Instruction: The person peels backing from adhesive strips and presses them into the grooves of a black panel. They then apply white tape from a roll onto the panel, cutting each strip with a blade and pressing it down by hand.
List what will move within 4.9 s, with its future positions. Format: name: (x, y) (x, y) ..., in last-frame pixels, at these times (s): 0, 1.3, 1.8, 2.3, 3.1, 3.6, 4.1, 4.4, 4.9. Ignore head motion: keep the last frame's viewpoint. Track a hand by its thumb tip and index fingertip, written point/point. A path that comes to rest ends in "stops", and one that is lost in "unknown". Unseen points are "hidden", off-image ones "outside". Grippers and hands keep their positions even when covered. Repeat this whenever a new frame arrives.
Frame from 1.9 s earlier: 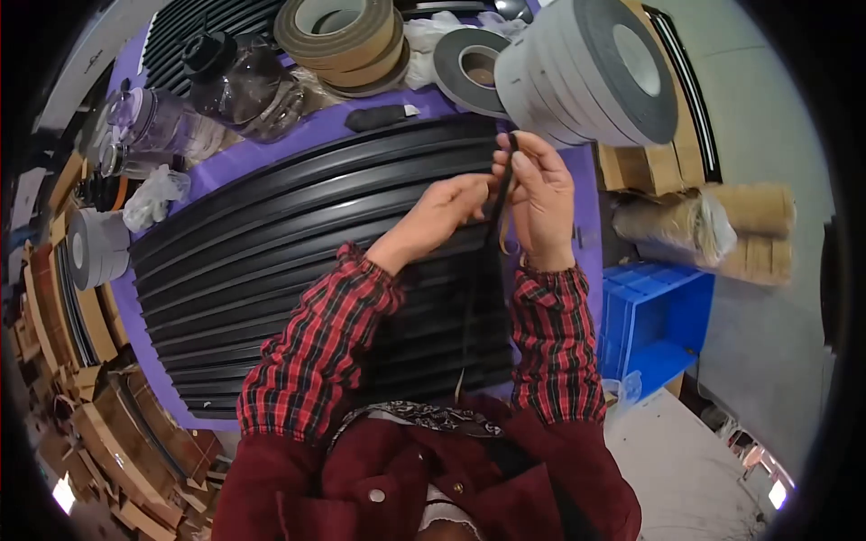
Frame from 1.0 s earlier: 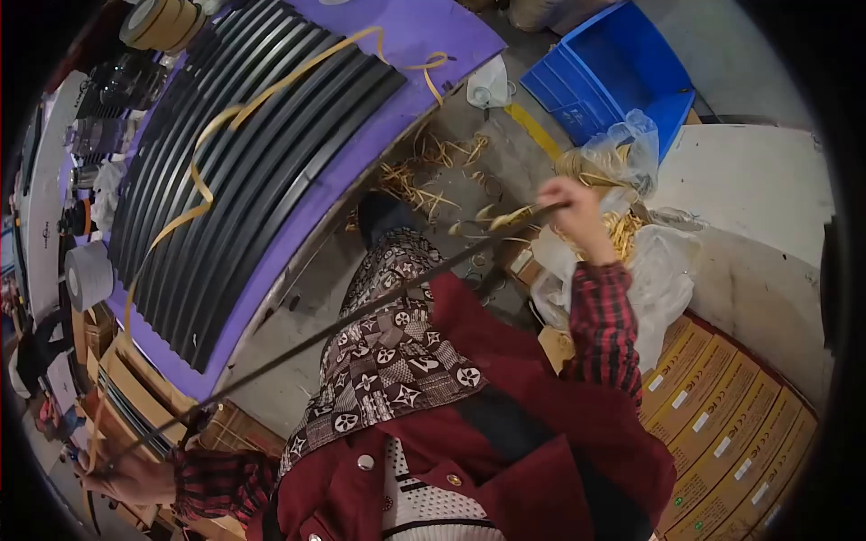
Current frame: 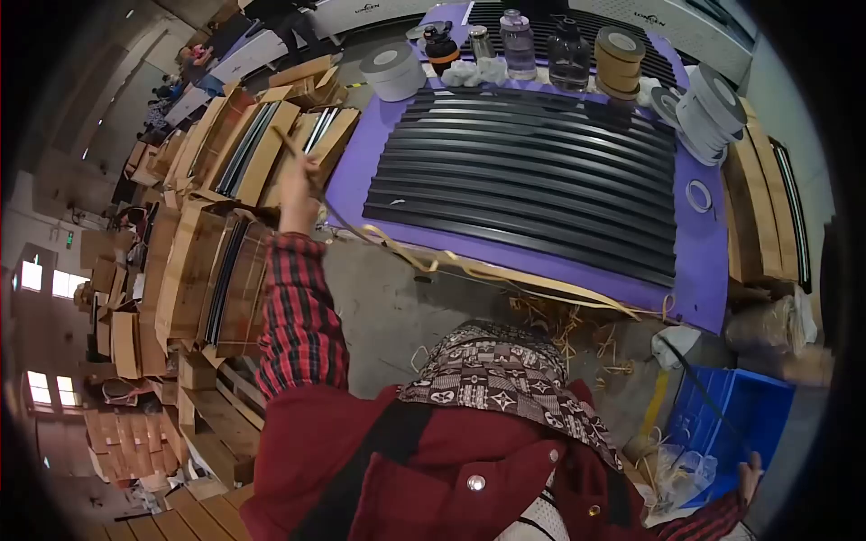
black ribbed panel: (528, 176) (528, 176) (528, 176) (533, 199) (539, 218) (525, 217) (518, 230) stops
black adhesive foam strip: (677, 354) (743, 420) (797, 253) hidden hidden hidden (442, 85) (414, 103) (417, 103)
yellow backing paper strip: (447, 262) (566, 343) (710, 306) hidden hidden (668, 180) (497, 119) (510, 125) (529, 136)
left hand: (299, 154)/(315, 158) (464, 286)/(459, 288) (560, 135)/(555, 132) (546, 98)/(540, 93) (542, 106)/(540, 99) (509, 100)/(507, 95) (406, 101)/(406, 105) stops

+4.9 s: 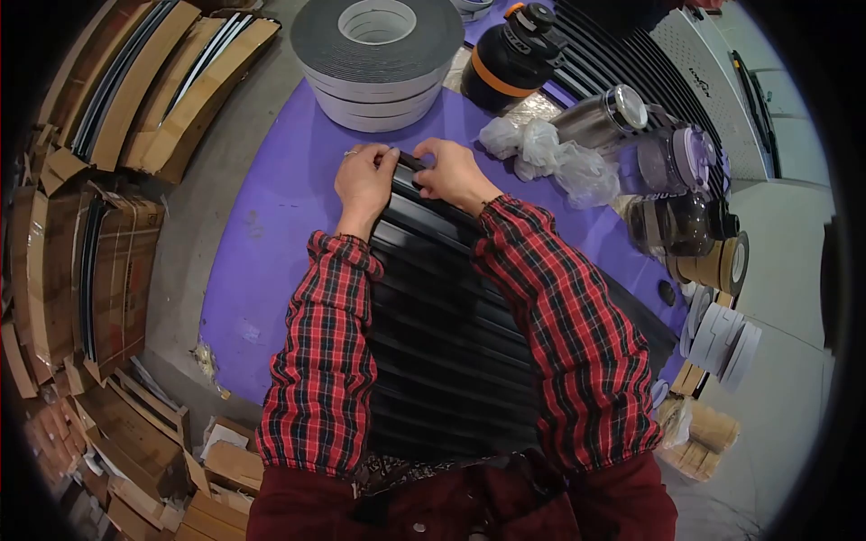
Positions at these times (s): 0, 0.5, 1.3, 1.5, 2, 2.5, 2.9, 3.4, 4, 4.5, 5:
black adhesive foam strip: (410, 161) (520, 219) (569, 252) (568, 253) (582, 257) (620, 286) (610, 279) (654, 317) (674, 332) (655, 316) (644, 309)
yellow backing paper strip: (564, 432) (562, 419) (572, 379) (571, 380) (572, 383) (586, 374) (563, 378) (652, 417) (630, 441) stops
left hand: (394, 152)/(388, 154) (384, 148)/(379, 151) (380, 148)/(374, 149) (373, 147)/(369, 150) (373, 144)/(369, 148) (641, 325)/(624, 318) (608, 336)/(610, 330) (677, 389)/(678, 360) (697, 391)/(697, 381) (632, 290)/(633, 284) (621, 288)/(620, 282)
right hand: (429, 172)/(429, 167) (606, 286)/(604, 279) (628, 296)/(627, 297) (627, 295)/(626, 296) (649, 319)/(649, 320) (632, 422)/(637, 404) (626, 311)/(635, 302) (721, 403)/(721, 401) (695, 381)/(705, 367) (684, 349)/(683, 345) (676, 341)/(674, 341)

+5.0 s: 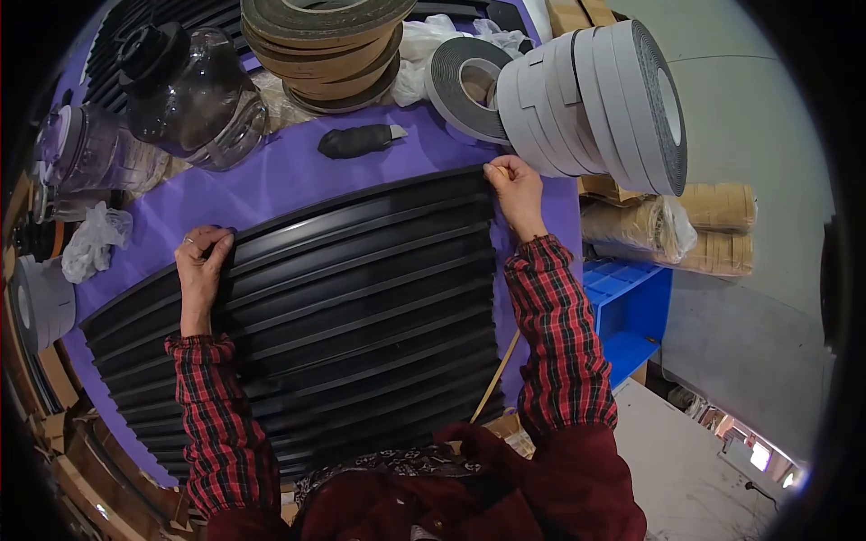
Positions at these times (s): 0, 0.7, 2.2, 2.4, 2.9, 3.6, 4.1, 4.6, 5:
black ribbed panel: (311, 325) (311, 325) (311, 325) (311, 325) (311, 325) (311, 325) (311, 325) (279, 309) (275, 313)
yellow backing paper strip: (498, 373) (501, 375) (591, 529) hidden hidden hidden hidden hidden hidden
left hand: (229, 238)/(227, 231) (483, 167)/(477, 163) (351, 475)/(356, 469) (454, 508)/(465, 504) (529, 527)/(533, 526) (395, 477)/(393, 465) (293, 493)/(275, 489) (261, 487)/(250, 483) (258, 486)/(249, 480)
right hand: (487, 168)/(489, 169) (489, 170)/(491, 163) outside (589, 533)/(591, 528) (547, 533)/(543, 533) (550, 427)/(555, 412) (532, 372)/(549, 365) (416, 448)/(433, 435) (414, 446)/(433, 436)

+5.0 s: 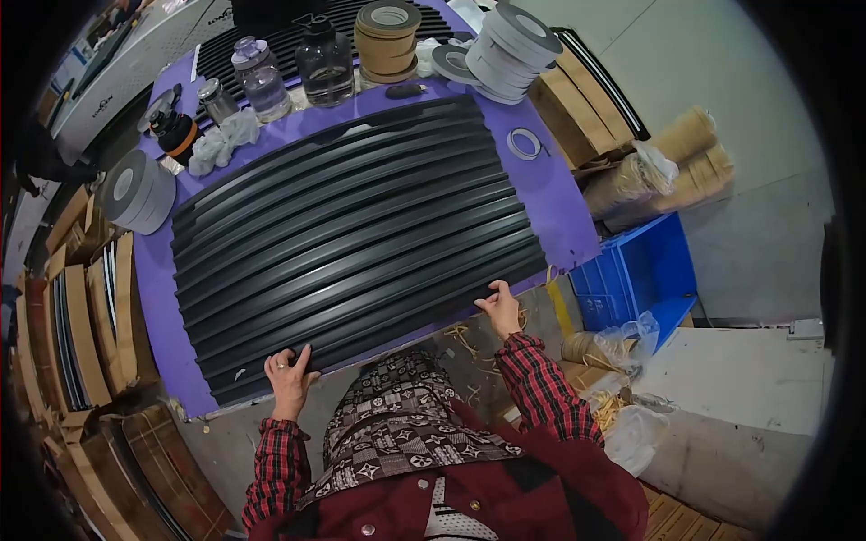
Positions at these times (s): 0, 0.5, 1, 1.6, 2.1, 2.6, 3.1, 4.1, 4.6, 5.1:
black ribbed panel: (345, 243) (338, 232) stops
small white tape roll: (524, 143) (524, 143) (431, 177) (333, 406) (325, 415) (341, 404) (402, 350) (401, 319) stops
left hand: (314, 378)/(307, 350) (309, 366)/(301, 331) (367, 289)/(367, 281) (325, 420)/(310, 403) (307, 423)/(307, 412) (310, 427)/(311, 424) (214, 396)/(217, 395) (214, 383)/(213, 382) (365, 344)/(364, 328) (374, 360)/(376, 345)
right hand: (478, 301)/(492, 288) (514, 169)/(520, 160) (463, 178)/(454, 174) (345, 406)/(332, 398) (319, 422)/(319, 387) (329, 413)/(342, 369) (407, 331)/(424, 290) (380, 320)/(383, 312) (379, 323)/(385, 304) (406, 84)/(414, 80)

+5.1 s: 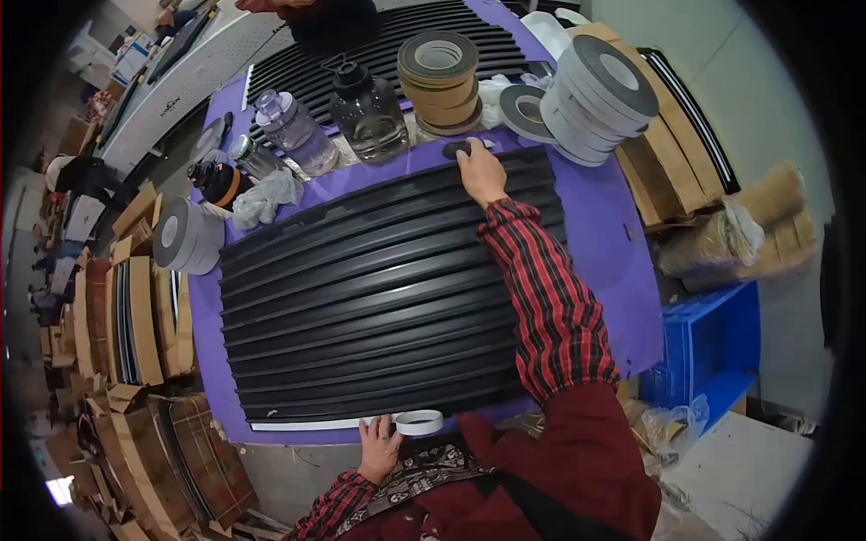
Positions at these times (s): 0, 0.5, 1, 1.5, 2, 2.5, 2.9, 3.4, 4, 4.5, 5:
small white tape roll: (418, 422) (418, 422) (418, 422) (418, 422) (422, 452) (426, 482) (501, 514) (515, 503) (543, 443) hidden hidden
black-handled blade: (460, 149) (461, 154) (468, 423) (421, 415) (409, 413) (447, 477) (528, 509) (526, 516) (540, 446) (574, 363) (599, 268)
large white foam tape roll: (612, 76) (612, 76) (612, 76) (612, 76) (612, 76) (612, 76) (612, 76) (612, 76) (612, 76) (612, 76) (614, 56)
left hand: (397, 440)/(401, 428) (396, 438)/(399, 425) (397, 435)/(404, 419) (389, 434)/(392, 419) (399, 438)/(402, 421) (396, 433)/(401, 417) (391, 432)/(401, 415) (392, 432)/(402, 417) (411, 441)/(417, 432) (443, 407)/(443, 391) (469, 338)/(467, 324)
right hand: (459, 152)/(471, 143) (458, 128)/(473, 134) (453, 430)/(454, 413) (406, 423)/(418, 421) (406, 436)/(419, 428) (431, 497)/(447, 480) (496, 525)/(515, 510) (529, 518)/(538, 512) (535, 447)/(537, 442) (588, 239)/(605, 211) (615, 77)/(628, 63)

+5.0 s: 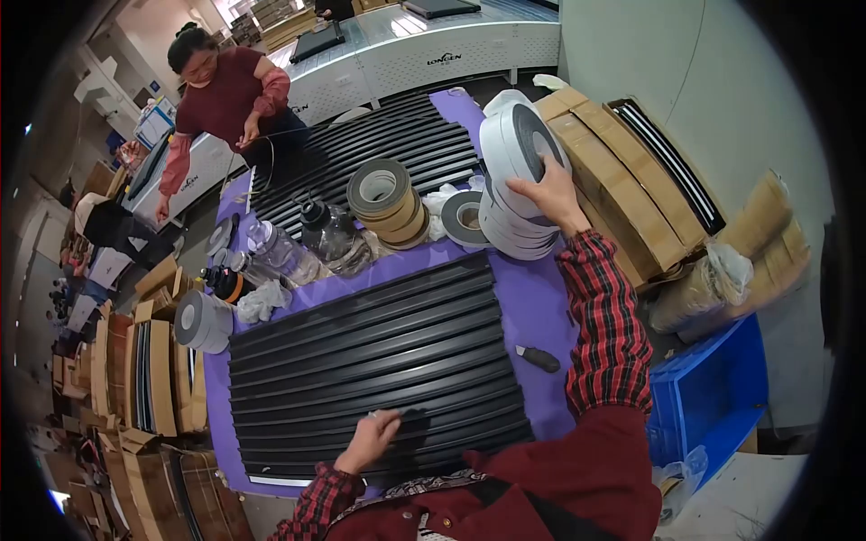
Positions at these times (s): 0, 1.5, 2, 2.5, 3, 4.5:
large white foam tape roll: (525, 156) (361, 429) (357, 451) (387, 476) (522, 487) (585, 427)
left hand: (397, 424)/(398, 413) (326, 460)/(325, 446) (324, 474)/(315, 460) (355, 488)/(360, 483) (364, 494)/(363, 496) (365, 472)/(364, 473)
right hand: (508, 190)/(533, 163) (342, 476)/(350, 430) (344, 490)/(354, 458) (370, 516)/(379, 478) (512, 495)/(532, 472) (543, 434)/(572, 425)

